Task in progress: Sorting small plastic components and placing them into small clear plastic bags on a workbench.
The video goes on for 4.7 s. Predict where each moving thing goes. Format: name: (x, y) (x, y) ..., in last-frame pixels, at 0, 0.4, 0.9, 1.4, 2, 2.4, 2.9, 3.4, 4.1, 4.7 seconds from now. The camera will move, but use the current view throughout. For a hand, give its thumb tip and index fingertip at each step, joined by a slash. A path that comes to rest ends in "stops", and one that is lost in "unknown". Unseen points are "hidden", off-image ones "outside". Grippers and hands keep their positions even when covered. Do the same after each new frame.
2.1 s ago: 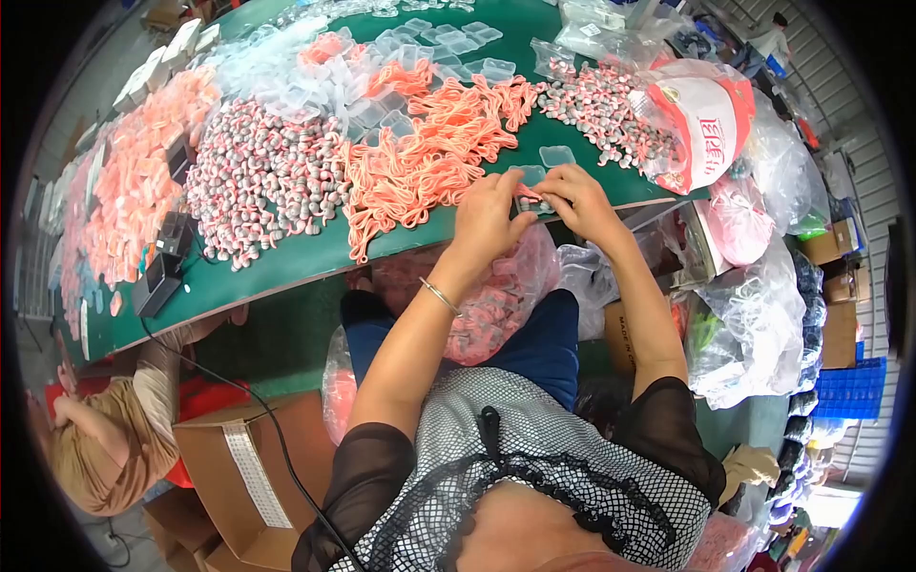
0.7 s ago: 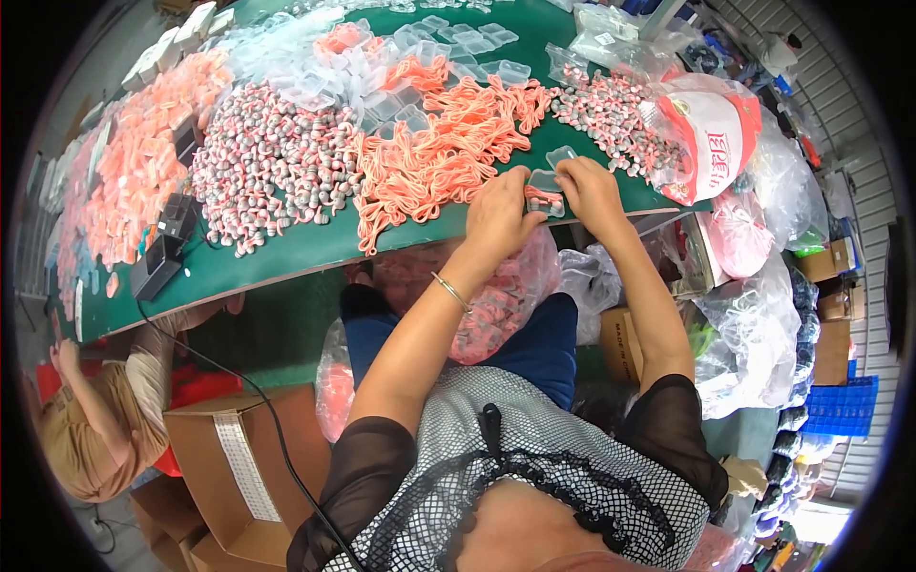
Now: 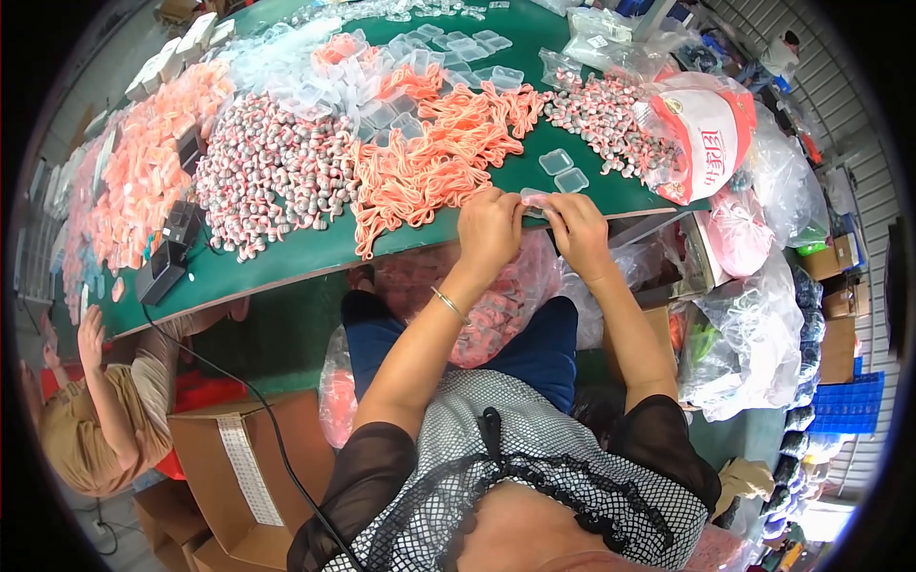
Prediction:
clear plastic case: (535, 202) (536, 204) (536, 208) (533, 245) (505, 271) hidden hidden hidden hidden hidden
clear plastic case: (564, 170) (564, 170) (564, 170) (564, 170) (564, 170) (558, 166) (535, 174) (538, 175) stops
gray and pink earplug: hidden hidden hidden hidden hidden hidden hidden hidden (604, 162) (544, 192)
left hand: (527, 208)/(518, 202) (528, 209)/(519, 209) (525, 228)/(526, 195) (527, 253)/(522, 234) (500, 275)/(500, 271) (468, 305)/(472, 300) (348, 191)/(345, 183) (358, 174)/(359, 167) (523, 193)/(527, 183) (524, 191)/(535, 179)
right hand: (549, 211)/(550, 199) (553, 214)/(549, 203) (546, 226)/(548, 207) (536, 252)/(537, 234) (522, 264)/(521, 252) (570, 190)/(567, 168) (544, 197)/(547, 173) (551, 203)/(554, 179) (603, 166)/(606, 155) (545, 195)/(552, 194)

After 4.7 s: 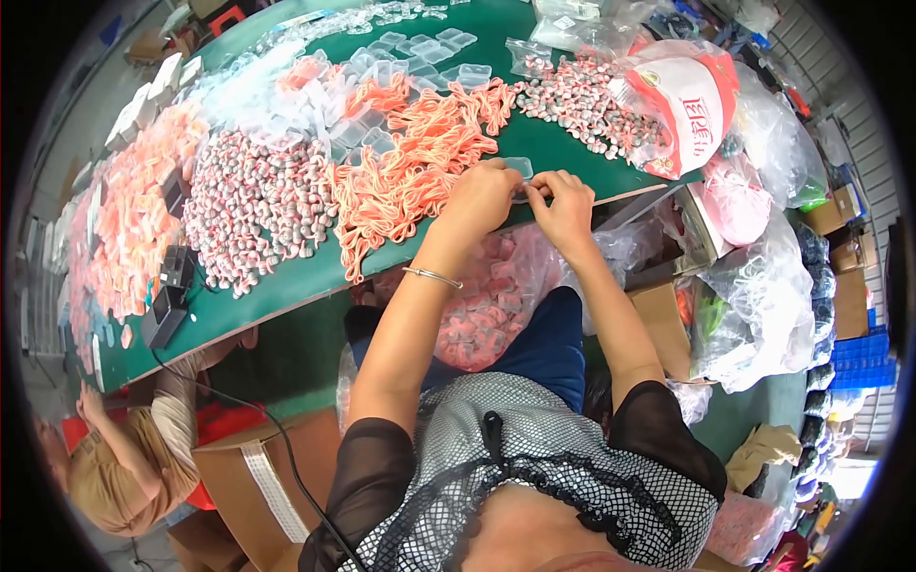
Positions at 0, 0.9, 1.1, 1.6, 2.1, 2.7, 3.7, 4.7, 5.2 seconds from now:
clear plastic case: (518, 177) (518, 181) (516, 181) (517, 181) (520, 182) (522, 184) (520, 191) (517, 191) (528, 216)
coiled orange cord: hidden (501, 114) (513, 127) (515, 176) (515, 190) (519, 192) (520, 190) (516, 189) hidden
left hand: (505, 188)/(515, 175) (514, 209)/(513, 188) (513, 209)/(512, 185) (512, 210)/(500, 157) (511, 208)/(509, 178) (512, 208)/(511, 183) (512, 203)/(503, 171) (502, 212)/(502, 190) (516, 228)/(517, 210)
right hand: (528, 189)/(534, 188) (495, 127)/(506, 125) (525, 131)/(527, 129) (535, 174)/(532, 166) (533, 195)/(527, 186) (537, 194)/(535, 189) (531, 203)/(533, 191) (525, 207)/(529, 189) (531, 228)/(535, 207)

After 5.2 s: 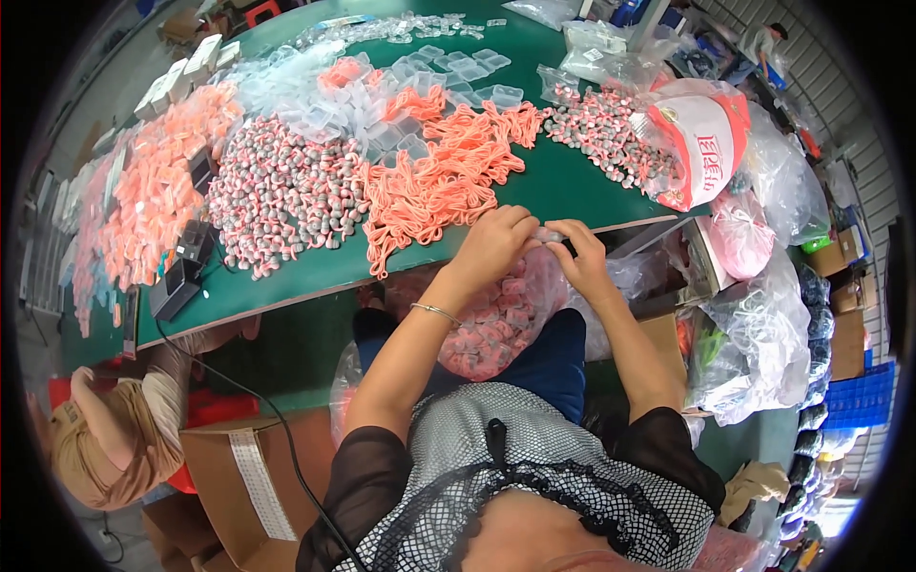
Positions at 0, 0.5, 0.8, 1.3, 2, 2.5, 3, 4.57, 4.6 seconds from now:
clear plastic case: (547, 233) (524, 287) hidden hidden hidden hidden hidden hidden hidden
clear plastic case: (498, 96) (498, 96) (499, 97) (541, 146) (547, 210) (523, 209) stops
coiled orange cord: hidden hidden hidden (530, 149) (555, 186) stops
gray and pink earplug: hidden hidden hidden hidden hidden (342, 219) (491, 228) hidden hidden
left hand: (533, 243)/(536, 227) (519, 299)/(511, 288) (483, 333)/(482, 324) (489, 312)/(491, 299) (356, 223)/(351, 211) (345, 215)/(340, 211) (498, 234)/(495, 220) (518, 220)/(520, 214) (518, 221)/(521, 216)
right hand: (548, 245)/(553, 225) (530, 129)/(527, 128) (509, 108)/(514, 103) (554, 161)/(554, 155) (564, 215)/(563, 203) (530, 235)/(541, 228) (573, 182)/(575, 172) (570, 168)/(571, 163) (573, 161)/(574, 155)

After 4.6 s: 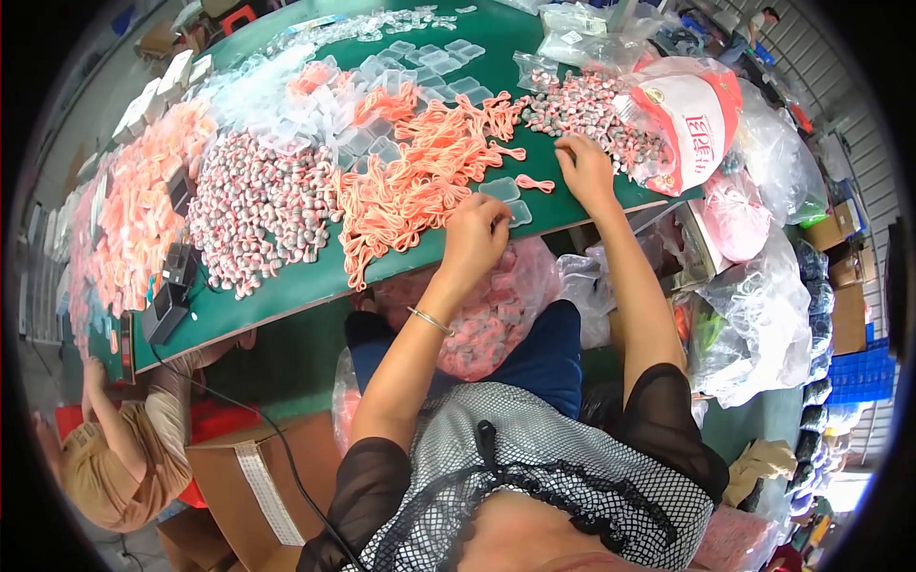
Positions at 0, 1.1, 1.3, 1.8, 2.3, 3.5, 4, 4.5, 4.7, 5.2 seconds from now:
coiled orange cord: (534, 184) (534, 184) (534, 184) (532, 181) (526, 190) (508, 217) (505, 212) (508, 212) (507, 215) (510, 220)
gray and pink earplug: hidden (542, 151) (537, 165) (517, 216) (520, 216) hidden hidden hidden hidden hidden
left hand: (503, 218)/(506, 213) (513, 232)/(504, 217) (511, 231)/(503, 216) (514, 233)/(507, 208) (515, 232)/(515, 213) (514, 231)/(506, 203) (513, 230)/(497, 187) (501, 215)/(493, 211) (504, 217)/(496, 216) (504, 238)/(502, 212)
right hand: (558, 151)/(559, 145) (549, 154)/(543, 149) (541, 203)/(533, 197) (544, 186)/(539, 168) (542, 192)/(538, 184) (534, 194)/(524, 175) (528, 206)/(531, 195) (527, 217)/(532, 208) (527, 220)/(531, 211) (526, 231)/(529, 215)

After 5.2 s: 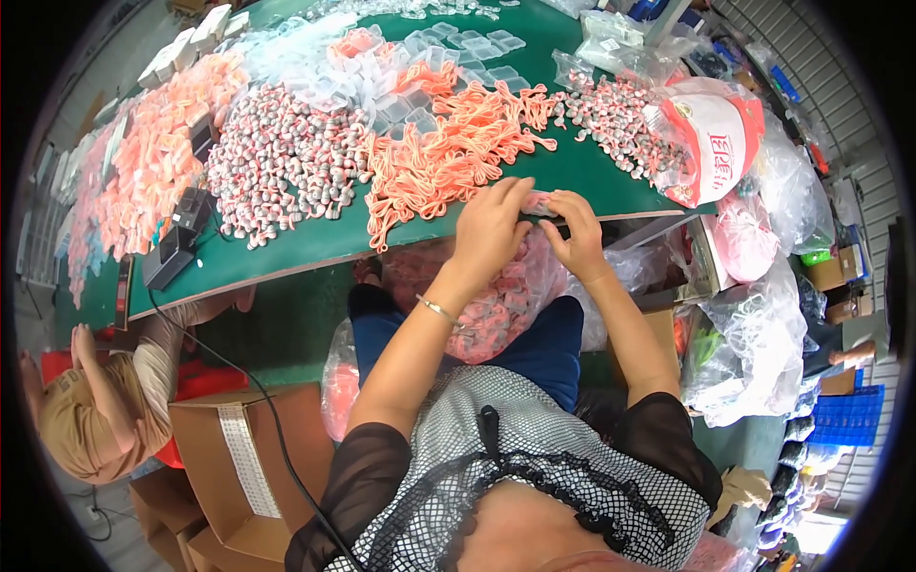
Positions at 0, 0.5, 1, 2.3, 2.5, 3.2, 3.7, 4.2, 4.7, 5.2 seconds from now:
clear plastic case: (538, 203) (540, 244) (508, 281) hidden hidden hidden hidden hidden hidden hidden
clear plastic case: (508, 79) (508, 79) (508, 79) (542, 184) (544, 191) stops
coiled orange cord: (542, 142) (542, 142) (542, 142) (542, 142) (542, 142) (542, 142) (542, 142) (561, 153) (542, 203) (547, 202)
gray and pink earplug: hidden hidden hidden hidden (351, 174) (543, 196) (540, 203) (537, 209) hidden hidden
gray and pink earplug: hidden hidden hidden hidden hidden (561, 189) (552, 208) (552, 208) hidden hidden
left hand: (524, 222)/(526, 196) (528, 252)/(524, 237) (509, 284)/(499, 284) (363, 176)/(358, 170) (357, 169)/(354, 165) (537, 202)/(536, 195) (538, 209)/(534, 194) (538, 225)/(537, 191) (539, 224)/(537, 188) (541, 223)/(541, 196)
right hand: (545, 219)/(551, 203) (537, 252)/(538, 236) (539, 117)/(536, 112) (532, 213)/(528, 195) (558, 171)/(560, 157) (565, 188)/(568, 185) (558, 196)/(564, 195) (569, 165)/(569, 155) (556, 209)/(554, 199) (559, 200)/(560, 195)

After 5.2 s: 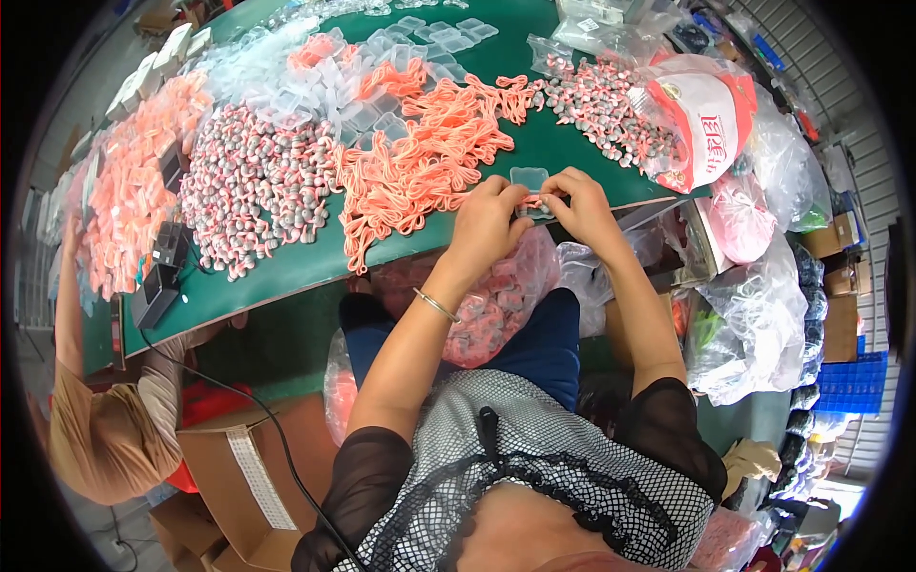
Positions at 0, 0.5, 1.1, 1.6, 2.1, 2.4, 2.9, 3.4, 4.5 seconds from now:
clear plastic case: (531, 192) (535, 191) (529, 201) (531, 199) (529, 200) (530, 204) (536, 225) hidden hidden
clear plastic case: hidden hidden hidden hidden hidden hidden (443, 67) (443, 67) (468, 59)
left hand: (527, 223)/(526, 195) (527, 223)/(530, 190) (515, 204)/(510, 189) (522, 203)/(509, 205) (518, 209)/(511, 207) (507, 237)/(509, 212) (523, 237)/(522, 222) (533, 283)/(528, 269) (408, 217)/(405, 205)
right hand: (545, 197)/(546, 191) (545, 182)/(546, 166) (542, 212)/(547, 198) (542, 212)/(547, 199) (540, 213)/(546, 200) (540, 220)/(545, 206) (535, 234)/(541, 215) (530, 153)/(530, 149) (486, 79)/(485, 72)

